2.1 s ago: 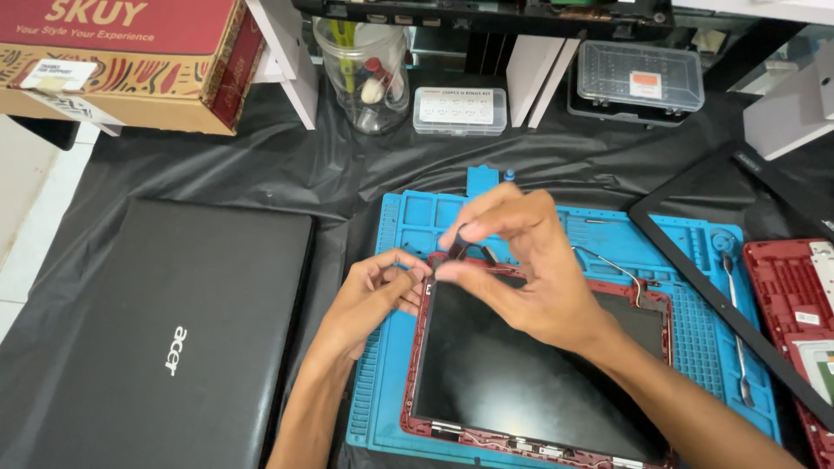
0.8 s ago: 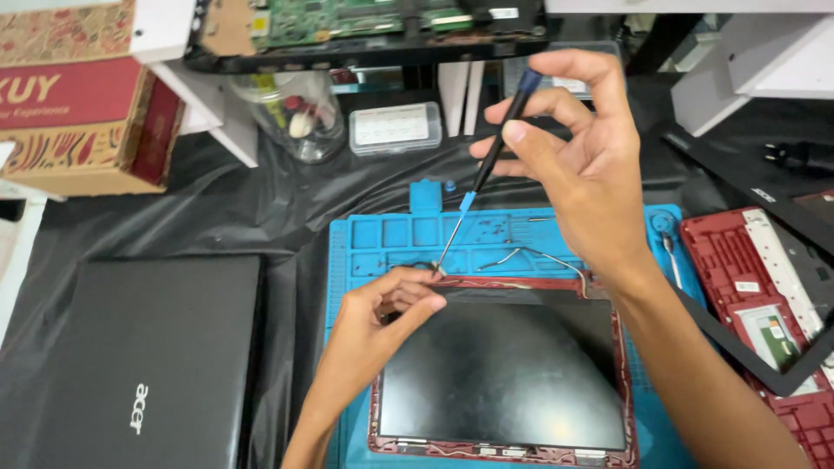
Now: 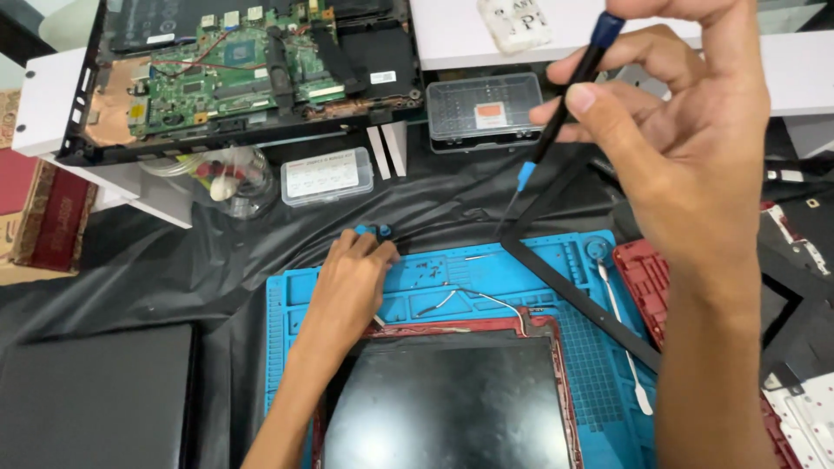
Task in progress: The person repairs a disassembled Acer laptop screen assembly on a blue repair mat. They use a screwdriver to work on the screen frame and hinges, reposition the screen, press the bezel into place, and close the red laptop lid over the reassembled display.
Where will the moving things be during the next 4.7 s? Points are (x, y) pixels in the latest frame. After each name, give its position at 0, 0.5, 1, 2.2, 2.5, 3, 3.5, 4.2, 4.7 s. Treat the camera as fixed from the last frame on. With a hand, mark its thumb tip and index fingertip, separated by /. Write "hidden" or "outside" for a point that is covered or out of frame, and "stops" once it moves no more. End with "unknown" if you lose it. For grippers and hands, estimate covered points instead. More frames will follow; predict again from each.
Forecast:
black and blue screwdriver: (553, 128) (520, 137) (522, 137) (528, 134) (521, 132) (524, 135) (504, 148) (465, 165) (451, 171)
left hand: (378, 269)/(391, 257) (392, 287)/(403, 270) (399, 291)/(416, 268) (409, 293)/(435, 267) (406, 281)/(416, 260) (432, 281)/(434, 260) (345, 241)/(351, 255) (348, 279)/(365, 283) (364, 270)/(374, 276)
right hand: (578, 84)/(630, 19) (543, 99)/(582, 45) (545, 91)/outside (553, 93)/outside (553, 100)/(588, 9) (542, 93)/(586, 15) (521, 112)/(559, 36) (506, 126)/(578, 51) (484, 144)/(547, 75)

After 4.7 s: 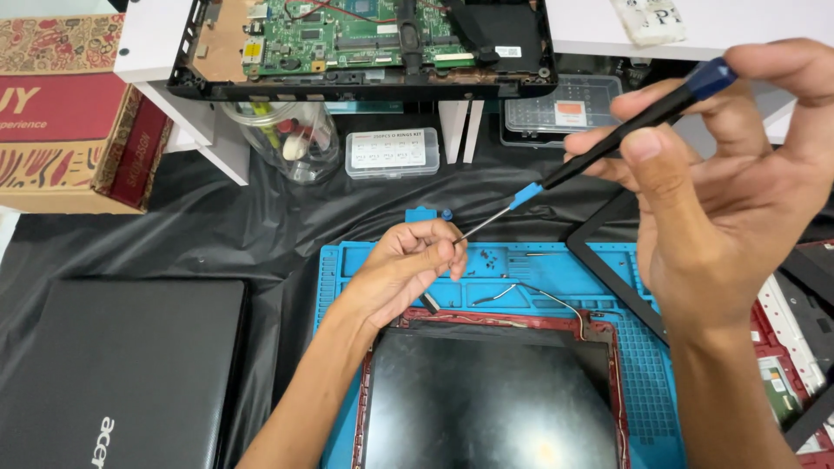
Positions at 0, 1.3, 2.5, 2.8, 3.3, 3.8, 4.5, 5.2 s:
black and blue screwdriver: (586, 158) (349, 320) (342, 339) (339, 335) (346, 345) (347, 346) (343, 347) (365, 346)
left hand: (448, 246)/(453, 254) (317, 271)/(346, 270) (356, 340)/(356, 333) (357, 341)/(367, 307) (337, 333)/(358, 313) (322, 295)/(345, 307) (323, 289)/(354, 306) (329, 289)/(358, 303)
right hand: (639, 133)/(728, 72) (371, 314)/(366, 279) (345, 371)/(358, 327) (351, 353)/(350, 326) (346, 364)/(368, 328) (351, 356)/(367, 327) (345, 353)/(364, 325) (358, 351)/(351, 331)

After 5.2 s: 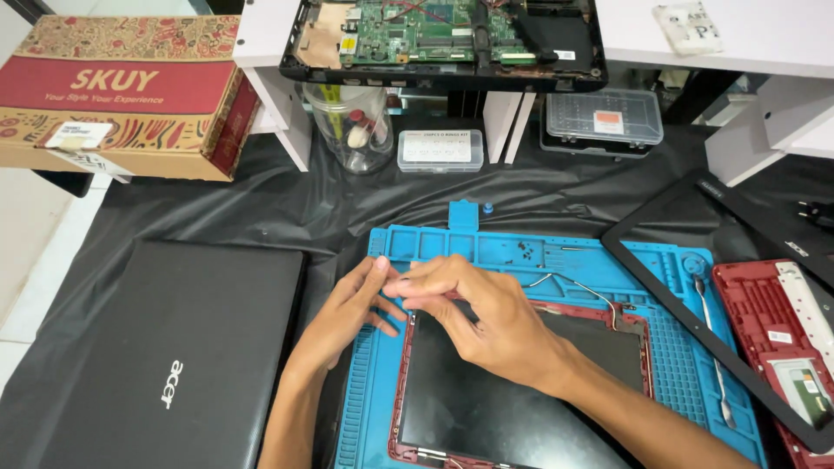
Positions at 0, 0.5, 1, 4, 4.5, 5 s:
black and blue screwdriver: (425, 298) (438, 299) (683, 362) hidden hidden (688, 326)
red laptop lid with screen: (521, 391) (521, 391) (523, 395) (586, 318) (573, 352) (516, 355)
left hand: (381, 262)/(402, 280) (396, 270)/(405, 283) (408, 294)/(413, 302) (369, 376)/(367, 373) (395, 334)/(396, 322) (388, 306)/(392, 294)
right hand: (415, 305)/(414, 283) (425, 301)/(444, 270) (657, 363)/(662, 336) unknown

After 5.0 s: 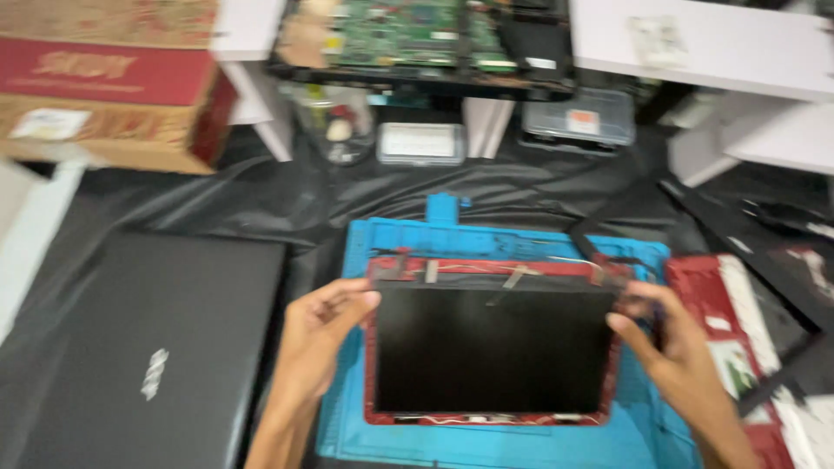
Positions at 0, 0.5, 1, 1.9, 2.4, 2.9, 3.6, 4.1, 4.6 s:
black and blue screwdriver: (648, 317) (637, 324) (629, 342) (608, 391) (604, 398) (615, 389) (644, 310) stops
black Acer screen bezel: (704, 280) (704, 280) (704, 280) (779, 303) outside outside outside (561, 409) (504, 392)
left hand: (371, 301)/(374, 289) (373, 299)/(376, 286) (398, 304)/(385, 276) (511, 313)/(511, 285) (598, 410)/(612, 398) (612, 390)/(636, 390) (611, 370)/(652, 348) (418, 246)/(429, 237) (556, 266)/(561, 248)
right hand: (616, 325)/(627, 295) (598, 322)/(606, 293) (601, 340)/(610, 320) (700, 355)/(712, 323) (831, 431)/outside outside outside outside outside/(489, 445)

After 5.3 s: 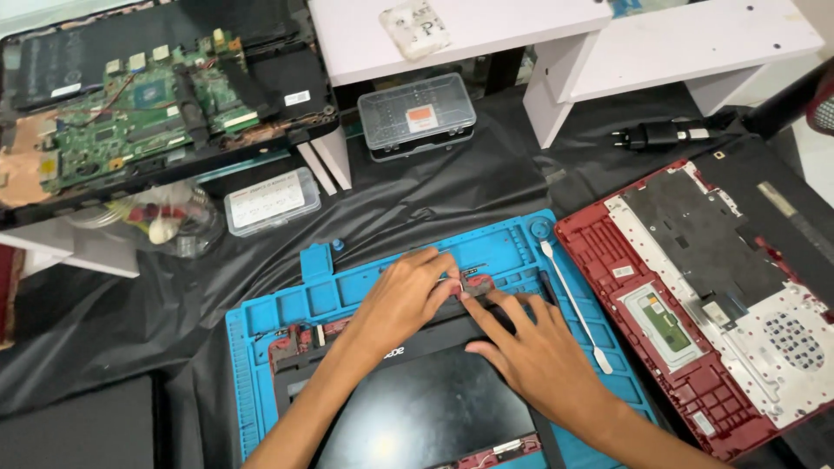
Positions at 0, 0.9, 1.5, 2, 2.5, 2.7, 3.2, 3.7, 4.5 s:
black Acer screen bezel: (420, 417) (416, 406) (412, 396) (407, 405) (410, 419) (411, 422) (407, 428) (407, 414) (414, 402)
left hand: (456, 284)/(450, 275) (456, 275)/(446, 267) (453, 274)/(445, 268) (409, 293)/(420, 285) (240, 325)/(238, 314) (273, 363)/(268, 354) (295, 401)/(275, 370) (285, 388)/(278, 359) (302, 390)/(287, 346)
right hand: (470, 353)/(469, 296) (466, 343)/(466, 292) (466, 344)/(465, 291) (464, 340)/(460, 287) (466, 338)/(456, 293) (466, 340)/(456, 294) (470, 345)/(458, 295) (494, 349)/(490, 300) (494, 339)/(486, 288)

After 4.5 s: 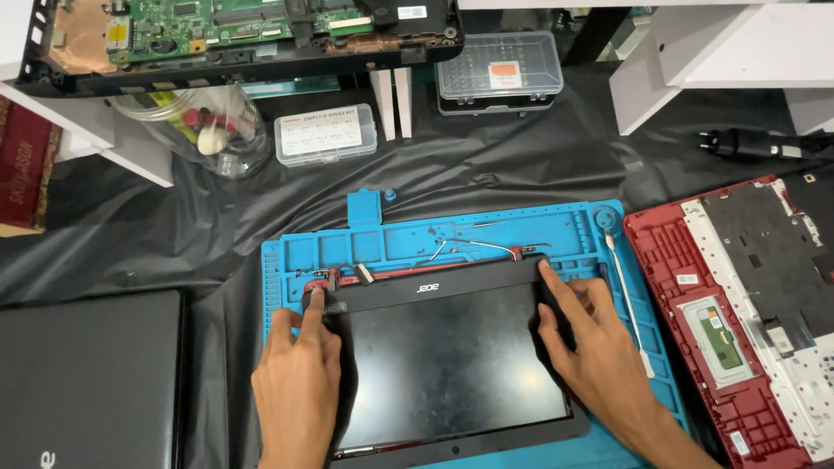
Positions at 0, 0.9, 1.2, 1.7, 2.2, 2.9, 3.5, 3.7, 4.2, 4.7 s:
red laptop lid with screen: (446, 363) (437, 359) (439, 359) (444, 363) (442, 373) (434, 369) (448, 327) (433, 334) (425, 331) (426, 331)
black Acer screen bezel: (446, 367) (436, 362) (438, 361) (445, 363) (443, 375) (434, 374) (452, 333) (438, 338) (429, 335) (424, 336)
left hand: (328, 336)/(317, 289) (313, 322)/(311, 290) (317, 322)/(314, 290) (319, 319)/(317, 285) (325, 334)/(317, 287) (512, 463)/(530, 429) (548, 417)/(574, 364) (542, 403)/(571, 351) (546, 398)/(571, 356) (407, 390)/(414, 356)
right hand: (539, 318)/(542, 264) (534, 316)/(534, 268) (536, 314)/(536, 263) (536, 312)/(537, 265) (553, 316)/(549, 266) (557, 304)/(539, 264) (650, 395)/(664, 356) (639, 352)/(635, 344) (621, 363)/(629, 353) (579, 374)/(588, 358)

